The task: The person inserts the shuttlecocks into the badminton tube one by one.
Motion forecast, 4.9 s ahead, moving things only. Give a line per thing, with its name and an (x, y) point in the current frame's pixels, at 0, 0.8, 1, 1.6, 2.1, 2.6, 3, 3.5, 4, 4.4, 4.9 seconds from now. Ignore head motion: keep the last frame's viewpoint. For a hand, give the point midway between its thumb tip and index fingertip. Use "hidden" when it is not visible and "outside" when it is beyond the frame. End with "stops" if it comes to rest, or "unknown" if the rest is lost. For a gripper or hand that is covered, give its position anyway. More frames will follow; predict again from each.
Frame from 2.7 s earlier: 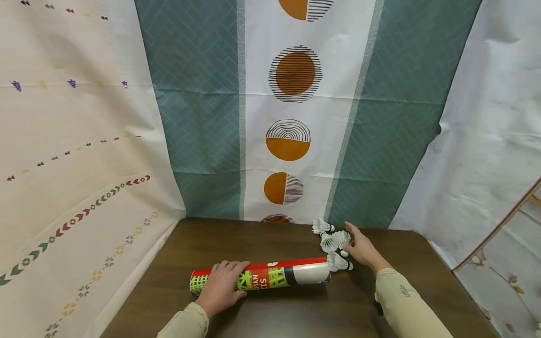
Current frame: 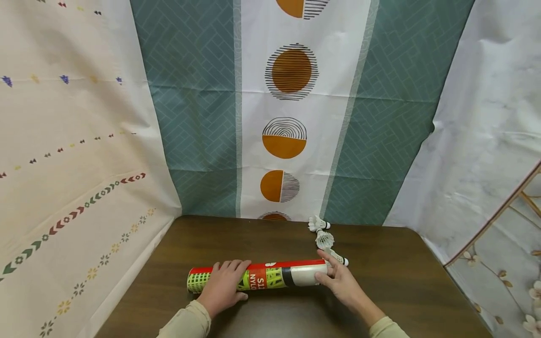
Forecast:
white shuttlecock: (337, 257) (335, 257) (350, 257) (357, 255) hidden hidden hidden hidden hidden hidden hidden
right hand: (314, 263) (332, 256) (351, 255) (362, 249) (322, 260) (318, 261) (317, 262) (322, 252) (322, 233) (322, 235) (325, 238)

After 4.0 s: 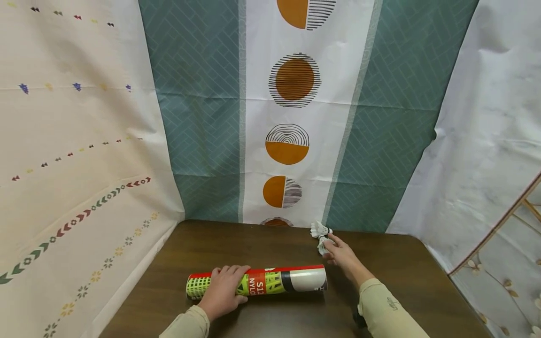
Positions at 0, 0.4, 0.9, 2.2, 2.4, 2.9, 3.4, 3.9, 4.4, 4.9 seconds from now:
right hand: (324, 239) (325, 241) (327, 244) (326, 262) (325, 266) (320, 266) (338, 240) (323, 225) (333, 230) unknown

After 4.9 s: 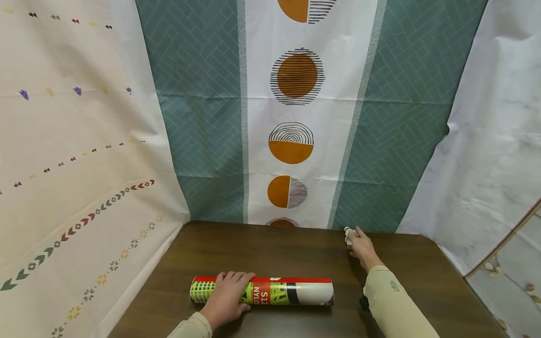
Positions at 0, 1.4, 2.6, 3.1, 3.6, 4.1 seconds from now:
red and green badminton tube: (262, 291) (259, 287) (263, 286) (268, 287) (254, 263) (248, 256)
left hand: (252, 293) (251, 291) (254, 290) (253, 292) (236, 274) (234, 266)

